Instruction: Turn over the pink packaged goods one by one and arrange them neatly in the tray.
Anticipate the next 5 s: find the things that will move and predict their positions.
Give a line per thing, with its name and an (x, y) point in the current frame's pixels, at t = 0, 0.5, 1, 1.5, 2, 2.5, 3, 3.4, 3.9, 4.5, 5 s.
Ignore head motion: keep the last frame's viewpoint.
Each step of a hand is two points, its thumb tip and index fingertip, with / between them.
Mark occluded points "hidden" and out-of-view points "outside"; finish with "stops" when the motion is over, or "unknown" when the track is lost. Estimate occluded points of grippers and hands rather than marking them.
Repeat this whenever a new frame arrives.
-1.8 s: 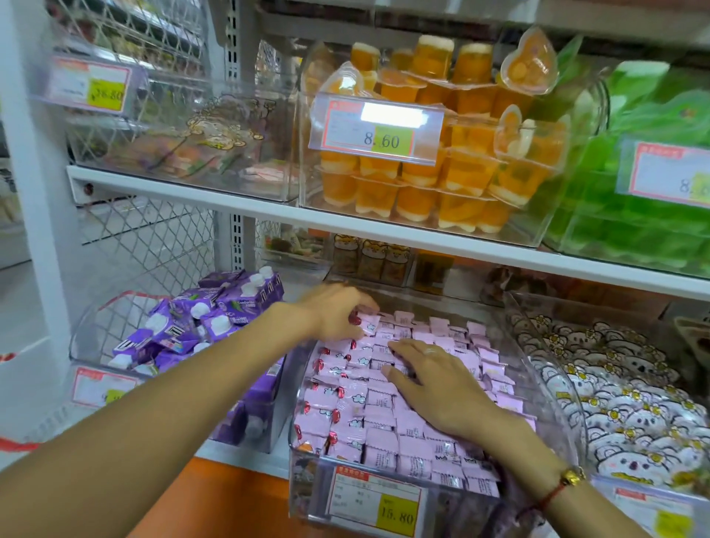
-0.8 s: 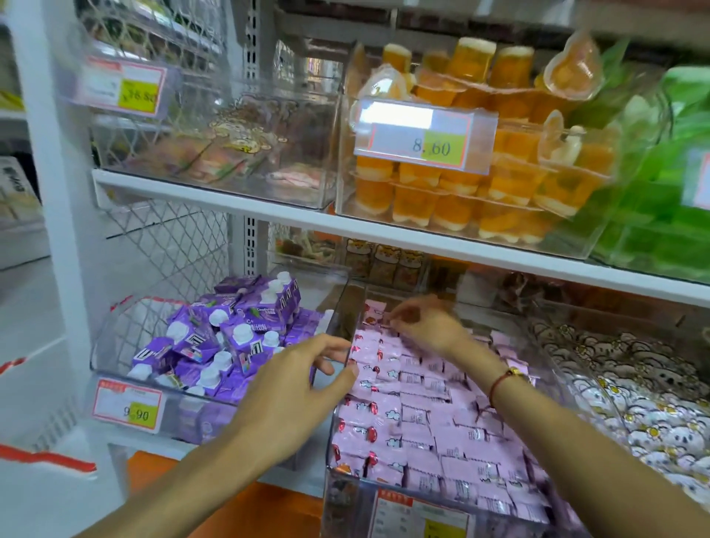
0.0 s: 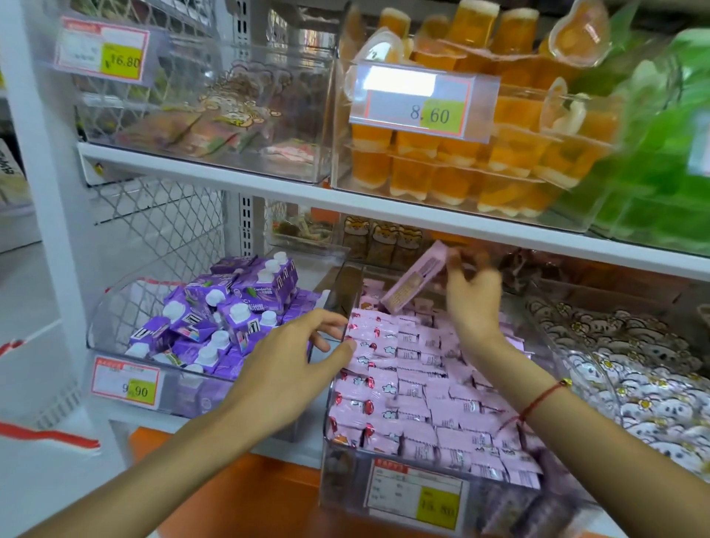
pink snack packet: (415, 277) (389, 305) (387, 312) (429, 282) (389, 294) hidden hidden hidden hidden hidden hidden
pink snack packet: hidden hidden hidden hidden hidden hidden hidden (389, 302) (395, 284) (382, 308) (416, 302)
left hand: (356, 341)/(352, 325) (381, 321)/(380, 293) (360, 283)/(375, 316) (355, 330)/(346, 299) (345, 336)/(350, 332) (342, 335)/(350, 328) (342, 336)/(350, 329) (344, 337)/(349, 332) (345, 335)/(350, 330) (385, 335)/(383, 293) (361, 294)/(353, 275)
right hand: (454, 252)/(445, 254) (445, 290)/(431, 294) (404, 314)/(394, 307) (413, 285)/(437, 265) (383, 302)/(385, 287) (366, 299)/(360, 282) (387, 296)/(382, 292) (382, 304)/(388, 292) (401, 270)/(404, 264) (426, 284)/(400, 297) (405, 316)/(411, 304)

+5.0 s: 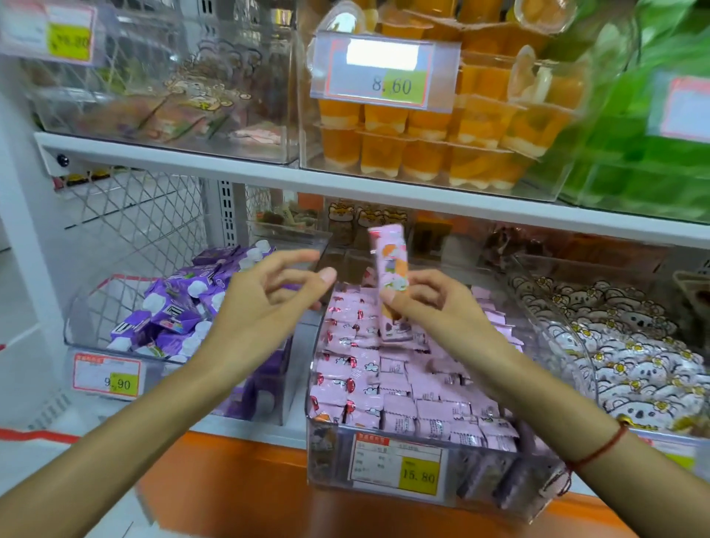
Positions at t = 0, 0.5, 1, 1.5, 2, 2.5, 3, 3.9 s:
pink snack packet: (392, 281) (427, 258) (380, 257) (370, 278) (372, 282) stops
pink snack packet: (398, 423) (398, 423) (398, 423) (398, 423) (398, 423) (398, 423) (398, 416) (426, 361)
left hand: (335, 274)/(328, 256) (384, 265)/(389, 263) (346, 251)/(348, 249) (332, 322)/(334, 300) (331, 322)/(335, 299) (401, 422)/(406, 396) (411, 394)/(401, 401) (409, 386)/(424, 333)
right hand: (383, 295)/(390, 284) (411, 258)/(427, 247) (371, 267)/(384, 237) (373, 279)/(364, 256) (353, 279)/(351, 283) (426, 438)/(395, 371) (416, 419)/(398, 370) (477, 332)/(429, 364)

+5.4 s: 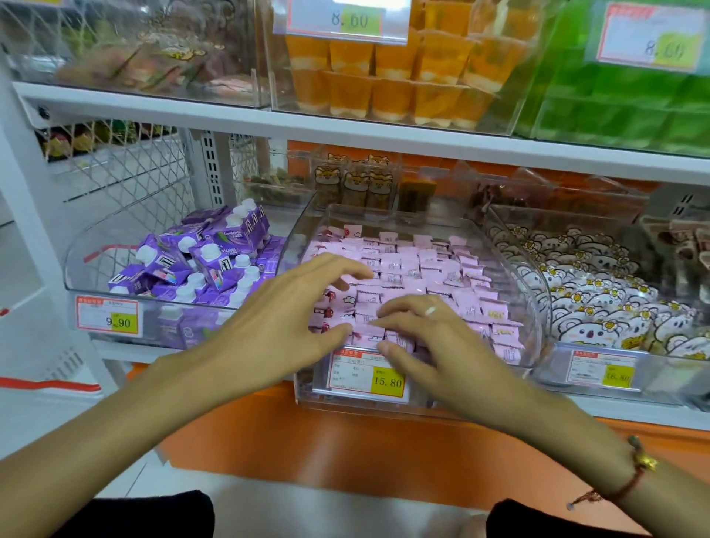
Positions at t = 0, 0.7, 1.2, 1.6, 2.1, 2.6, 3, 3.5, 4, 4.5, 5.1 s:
pink snack packet: hidden (373, 312) (380, 263) (377, 270) (364, 266) (346, 273) (377, 302) (373, 320) hidden hidden hidden
pink snack packet: hidden hidden hidden hidden hidden hidden hidden hidden (371, 292) (374, 270) (348, 235)
left hand: (355, 326)/(376, 277) (306, 284)/(302, 241) (304, 288)/(309, 253) (366, 306)/(371, 244) (328, 245)/(343, 263) (330, 254)/(330, 214) (385, 292)/(400, 270) (381, 310)/(372, 313) (302, 280)/(302, 250) (302, 284)/(306, 255) (321, 238)/(333, 254)
right hand: (373, 340)/(365, 319) (358, 308)/(362, 303) (399, 214)/(398, 223) (426, 247)/(404, 250) (376, 271)/(364, 244) (378, 318)/(383, 304) (384, 317)/(386, 303) (383, 316)/(385, 304) (353, 298)/(357, 284) (371, 237)/(370, 247) (419, 195)/(386, 219)

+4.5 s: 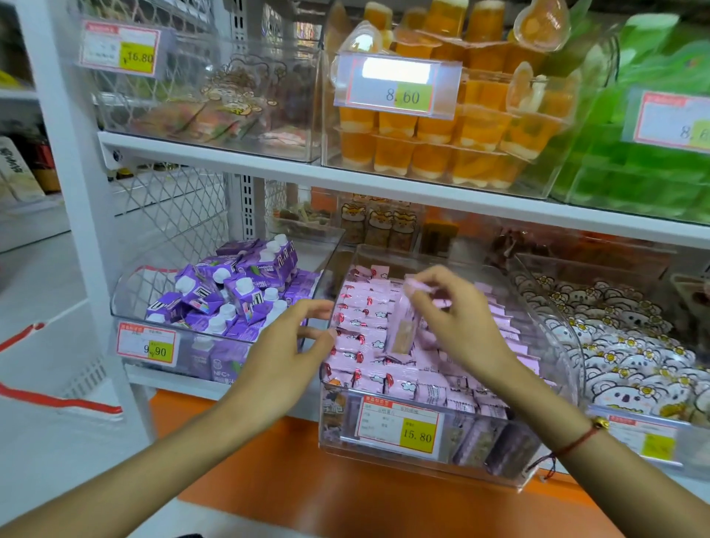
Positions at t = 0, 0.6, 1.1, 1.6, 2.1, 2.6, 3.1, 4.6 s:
pink snack packet: (406, 318) (388, 287) (385, 292) (393, 310) (400, 351) hidden hidden hidden
pink snack packet: hidden hidden hidden hidden hidden (400, 332) (399, 335) (400, 315)
left hand: (336, 327)/(342, 300) (364, 291)/(370, 304) (367, 289)/(365, 266) (403, 310)/(399, 281) (410, 336)/(391, 345) (331, 314)/(327, 274) (333, 321)/(340, 299) (391, 302)/(395, 286)
right hand: (404, 286)/(403, 295) (458, 254)/(421, 271) (411, 316)/(401, 299) (410, 353)/(412, 352) (411, 354)/(414, 351) (396, 322)/(392, 320) (392, 327)/(394, 330) (390, 333)/(392, 294)

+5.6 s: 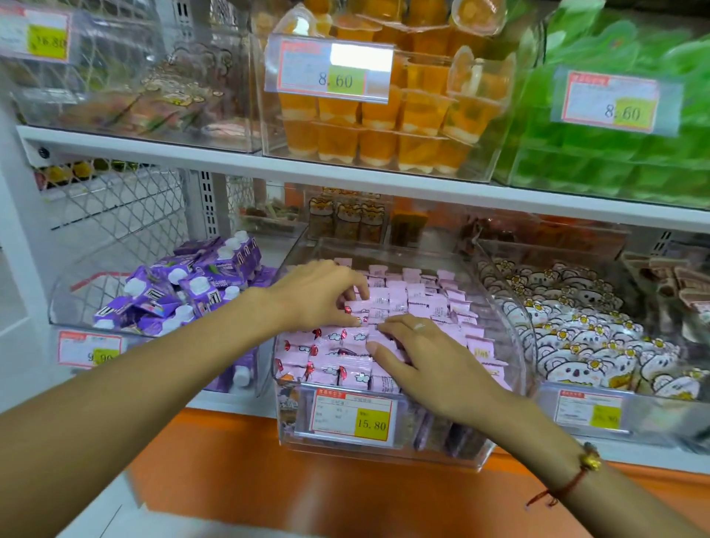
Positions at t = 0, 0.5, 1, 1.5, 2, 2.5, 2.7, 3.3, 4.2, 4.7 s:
pink snack packet: hidden hidden (361, 305) (361, 297) (370, 250) (346, 269) (346, 282) (386, 250) (363, 303) hidden
left hand: (363, 319)/(365, 302) (289, 297)/(286, 268) (296, 296)/(301, 273) (297, 302)/(298, 288) (327, 272)/(307, 216) (311, 252)/(320, 269) (304, 240)/(325, 278) (300, 269)/(296, 230) (292, 304)/(297, 287) (355, 284)/(365, 273)
right hand: (367, 340)/(373, 318) (355, 322)/(347, 300) (345, 307)/(351, 298) (359, 281)/(361, 291) (422, 218)/(412, 222) (383, 236)/(386, 226) (333, 286)/(330, 255) (380, 254)/(383, 249) (358, 301)/(356, 306) (371, 305)/(363, 286)

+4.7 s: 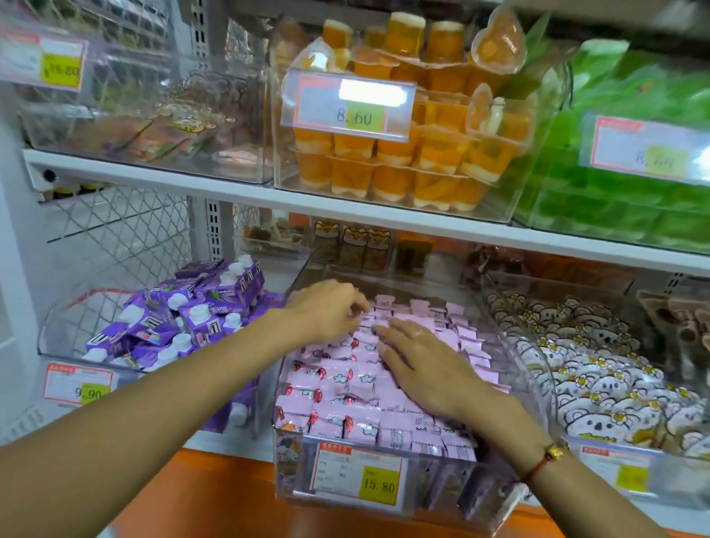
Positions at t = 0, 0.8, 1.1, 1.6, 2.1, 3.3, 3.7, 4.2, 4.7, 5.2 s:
pink snack packet: hidden (366, 331) (365, 329) (355, 284) (345, 306) (395, 299) (374, 307) (370, 326) hidden hidden
left hand: (362, 319)/(372, 306) (369, 331)/(370, 323) (369, 316)/(369, 320) (341, 239)/(340, 248) (302, 272)/(311, 273) (301, 334)/(299, 303) (301, 334)/(305, 313) (303, 335)/(307, 316) (361, 298)/(368, 289) (370, 319)/(369, 310)
right hand: (379, 343)/(370, 320) (377, 355)/(370, 334) (378, 356)/(371, 334) (379, 356)/(371, 335) (341, 336)/(343, 283) (397, 292)/(408, 266) (367, 310)/(365, 278) (371, 327)/(378, 344) (380, 340)/(372, 320) (381, 345)/(371, 324)

